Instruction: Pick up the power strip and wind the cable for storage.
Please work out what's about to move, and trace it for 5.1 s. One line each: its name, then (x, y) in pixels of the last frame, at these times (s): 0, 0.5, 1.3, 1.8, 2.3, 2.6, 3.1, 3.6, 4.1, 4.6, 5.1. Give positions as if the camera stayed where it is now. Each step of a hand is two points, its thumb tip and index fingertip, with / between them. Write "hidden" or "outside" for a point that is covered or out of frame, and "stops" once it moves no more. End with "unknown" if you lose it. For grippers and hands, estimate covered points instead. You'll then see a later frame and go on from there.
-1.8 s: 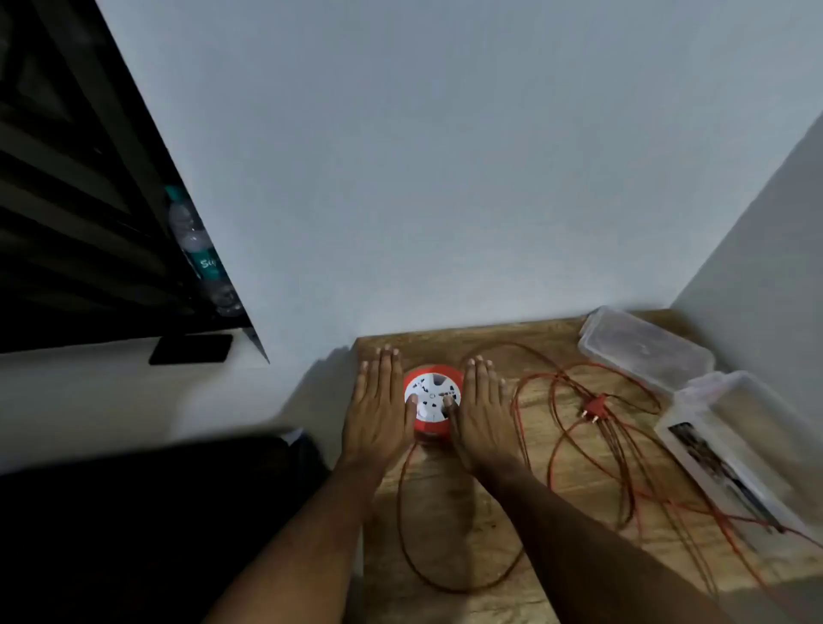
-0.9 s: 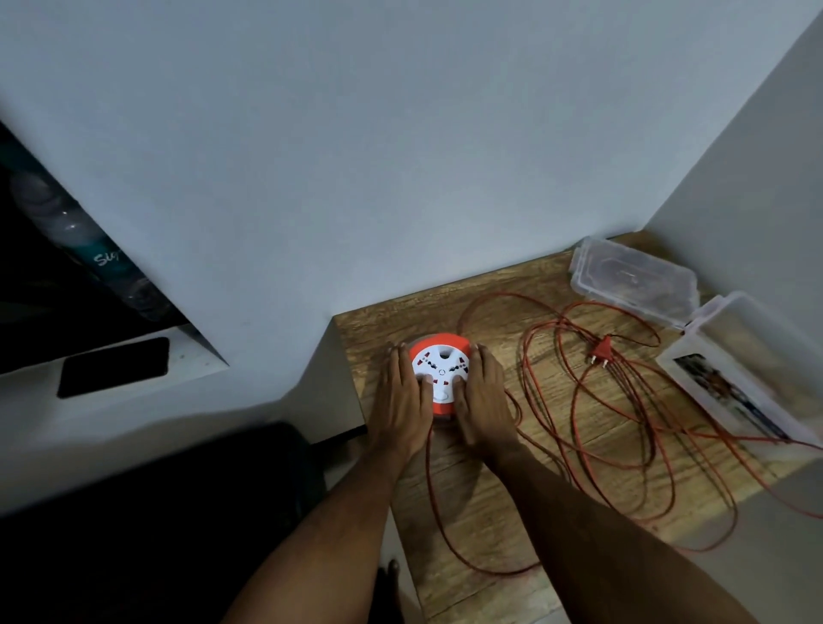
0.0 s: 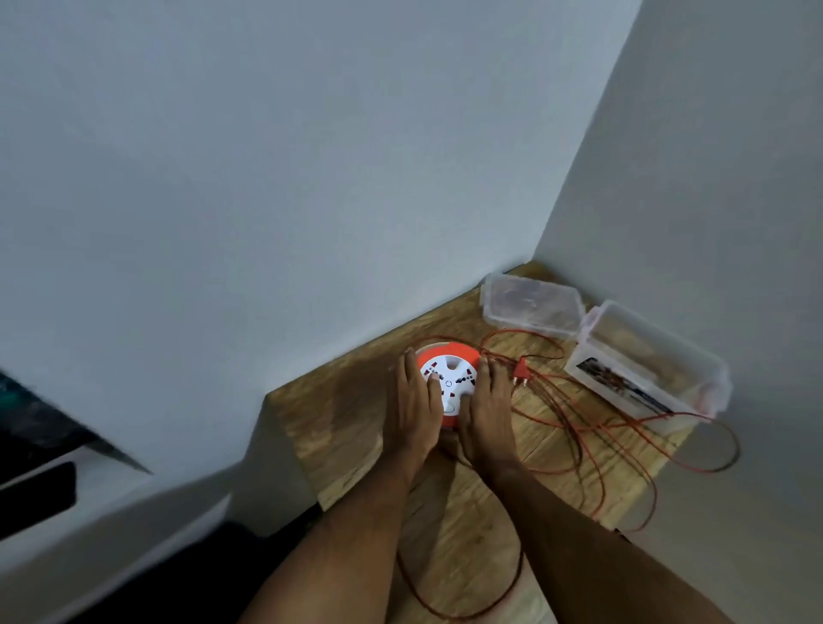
red and white power strip reel with red cable: (449, 382) (627, 281) outside outside outside outside outside outside outside outside outside
left hand: (429, 373)/(408, 349) (618, 252)/(590, 234) (813, 56)/(820, 45) outside outside outside outside outside outside outside outside
right hand: (466, 394)/(486, 361) (663, 297)/(688, 270) outside outside outside outside outside outside outside outside outside

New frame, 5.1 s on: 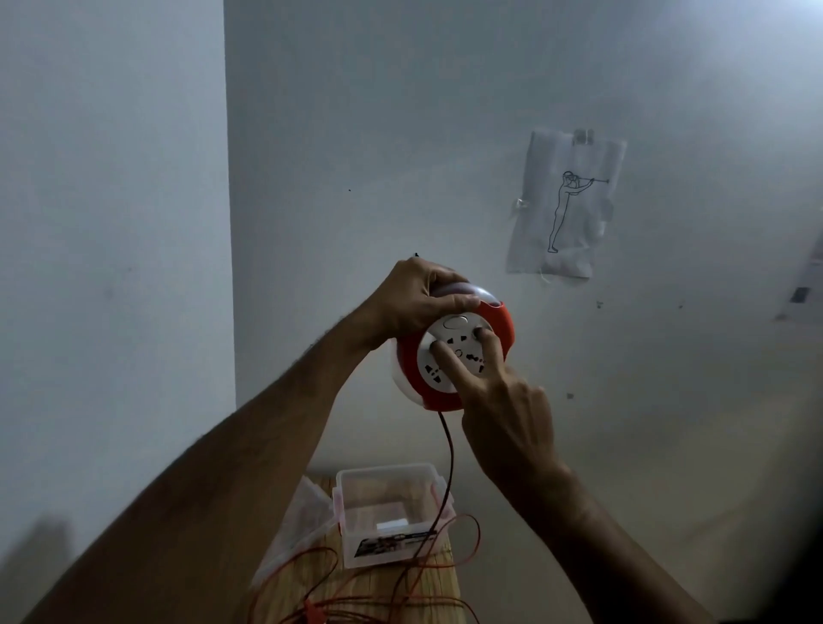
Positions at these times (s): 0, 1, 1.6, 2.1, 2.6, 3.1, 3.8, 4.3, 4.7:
red and white power strip reel with red cable: (457, 350) (466, 357) (477, 353) (487, 356) (477, 364) (465, 409) (458, 518) outside outside
left hand: (475, 295)/(473, 282) (480, 305)/(477, 295) (493, 298)/(490, 286) (509, 307)/(502, 288) (486, 311)/(483, 298) (473, 358)/(475, 343) (458, 469)/(459, 457) (435, 581)/(436, 555) (399, 598)/(399, 569)
right hand: (467, 385)/(448, 341) (482, 336)/(473, 350) (464, 388)/(472, 334) (489, 336)/(502, 353) (483, 369)/(496, 355) (472, 446)/(450, 401) (438, 531)/(462, 488) outside/(468, 591) (432, 612)/(421, 611)

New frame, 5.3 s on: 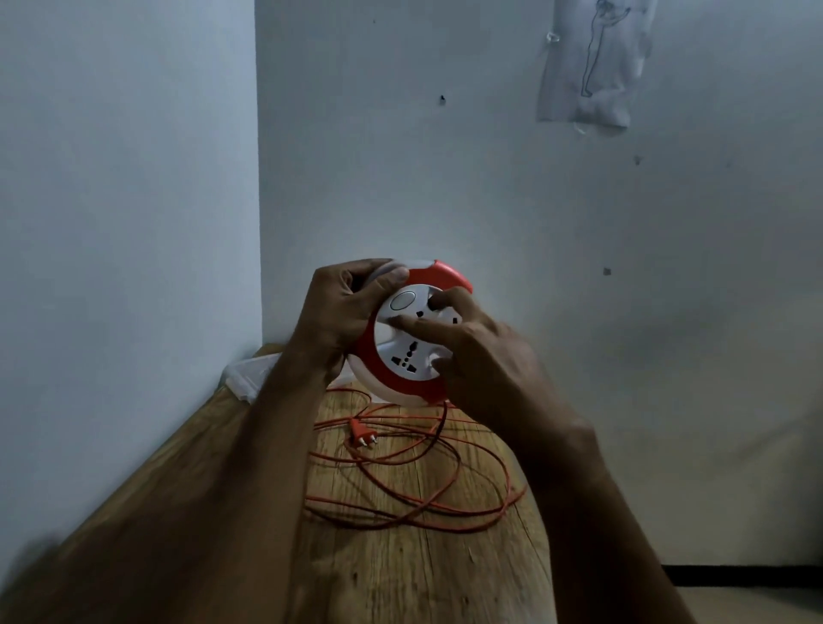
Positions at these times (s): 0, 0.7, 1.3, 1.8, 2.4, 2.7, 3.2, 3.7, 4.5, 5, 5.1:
red and white power strip reel with red cable: (417, 331) (419, 329) (441, 330) (421, 322) (434, 317) (453, 317) (461, 318) (433, 315) (432, 316) (452, 322) (454, 324)
left hand: (401, 269)/(405, 259) (410, 266)/(413, 253) (435, 273)/(438, 255) (411, 259)/(413, 244) (420, 256)/(423, 240) (437, 256)/(436, 237) (445, 256)/(446, 232) (416, 252)/(417, 236) (417, 253)/(421, 237) (444, 262)/(439, 242) (443, 263)/(440, 245)
right hand: (429, 361)/(393, 302) (392, 338)/(427, 290) (456, 302)/(455, 305) (437, 357)/(402, 318) (424, 348)/(425, 291) (423, 308)/(472, 278) (474, 289)/(469, 305) (445, 347)/(415, 302) (410, 332)/(439, 276) (460, 297)/(467, 322) (473, 299)/(468, 317)

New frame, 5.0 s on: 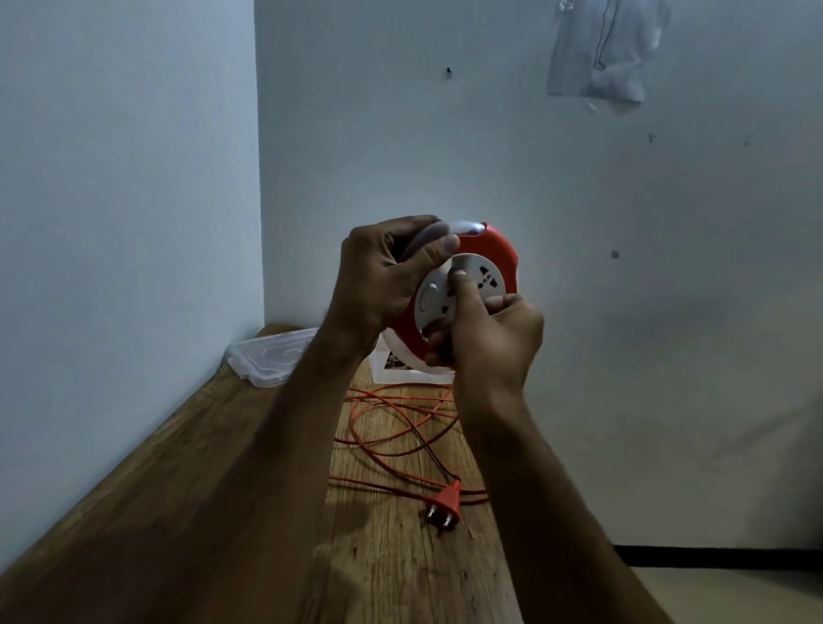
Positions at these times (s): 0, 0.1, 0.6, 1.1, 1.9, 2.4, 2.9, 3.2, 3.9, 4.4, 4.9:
red and white power strip reel with red cable: (455, 297) (457, 299) (438, 294) (435, 290) (449, 307) (403, 321) (402, 319) (405, 311) (440, 317) (416, 298) (415, 309)
left hand: (447, 234)/(443, 214) (447, 235)/(443, 217) (422, 230)/(427, 214) (418, 226)/(423, 210) (450, 247)/(452, 227) (413, 259)/(418, 247) (411, 259)/(413, 245) (410, 248)/(409, 230) (457, 256)/(451, 235) (412, 234)/(407, 217) (415, 245)/(414, 229)
right hand: (464, 271)/(471, 298) (477, 273)/(472, 293) (461, 324)/(426, 292) (432, 325)/(421, 269) (470, 283)/(460, 291) (421, 359)/(387, 300) (389, 358)/(372, 306) (394, 352)/(387, 302) (446, 292)/(438, 321) (444, 292)/(459, 289) (424, 341)/(397, 309)

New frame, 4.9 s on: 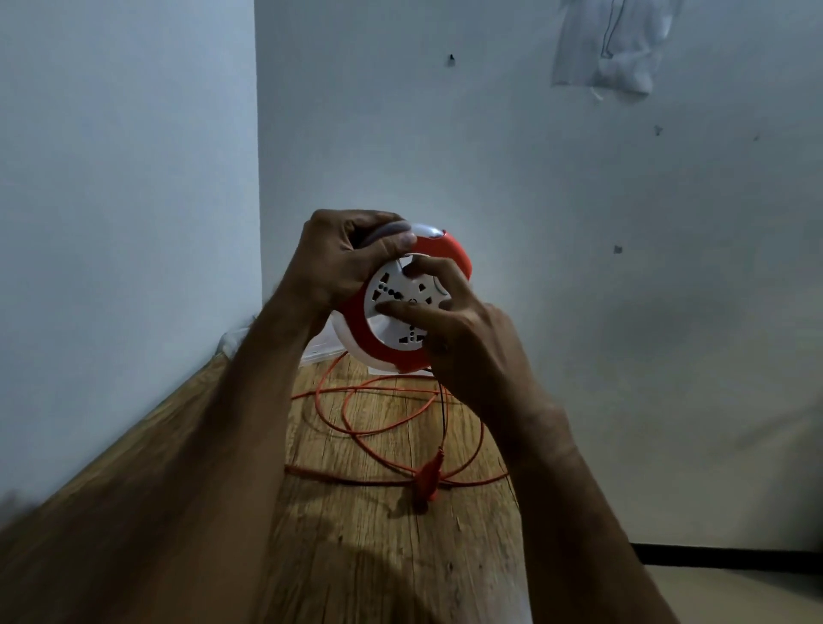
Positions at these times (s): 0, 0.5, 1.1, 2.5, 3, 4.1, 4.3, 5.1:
red and white power strip reel with red cable: (406, 299) (411, 305) (427, 297) (413, 295) (433, 296) (408, 281) (407, 281) (439, 297)
left hand: (407, 232)/(407, 217) (418, 243)/(415, 225) (439, 232)/(439, 210) (414, 230)/(412, 213) (448, 232)/(448, 210) (398, 216)/(398, 197) (398, 214)/(395, 197) (451, 235)/(447, 212)
right hand: (415, 332)/(387, 298) (398, 347)/(390, 312) (419, 274)/(461, 281) (395, 311)/(412, 240) (425, 276)/(462, 283) (431, 319)/(400, 273) (416, 324)/(382, 264) (452, 273)/(441, 300)

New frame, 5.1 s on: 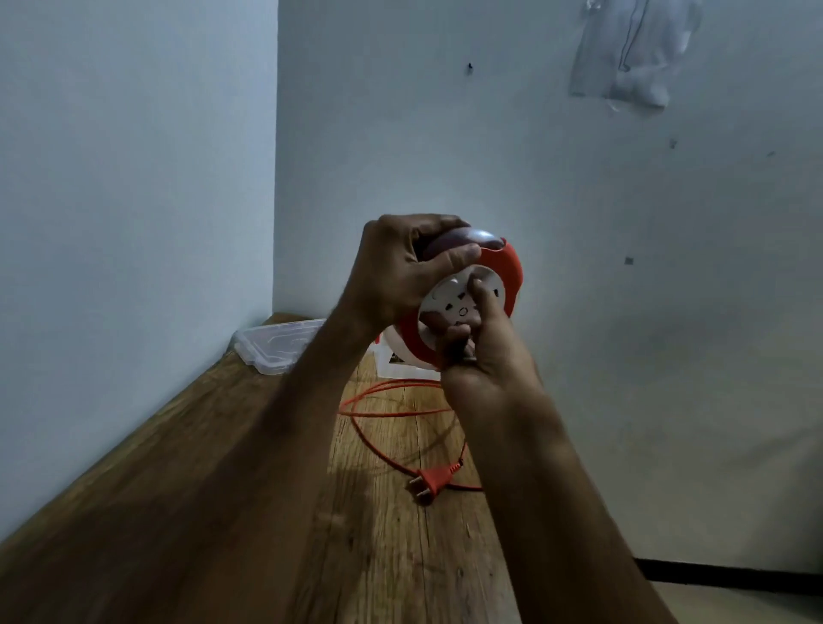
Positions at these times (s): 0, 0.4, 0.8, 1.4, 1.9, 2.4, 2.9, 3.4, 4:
red and white power strip reel with red cable: (458, 302) (449, 294) (429, 284) (447, 292) (474, 284) (461, 275) (446, 271) (450, 274) (445, 263)
left hand: (473, 241)/(468, 218) (450, 231)/(446, 211) (420, 216)/(416, 199) (449, 226)/(444, 206) (477, 221)/(466, 195) (459, 212)/(452, 189) (436, 204)/(436, 184) (439, 207)/(439, 187) (429, 194)/(429, 174)
right hand: (472, 279)/(458, 305) (498, 264)/(474, 273) (440, 323)/(417, 252) (439, 326)/(439, 273) (466, 265)/(496, 269) (481, 275)/(467, 288) (497, 332)/(492, 321) (483, 341)/(469, 357) (481, 333)/(468, 341)

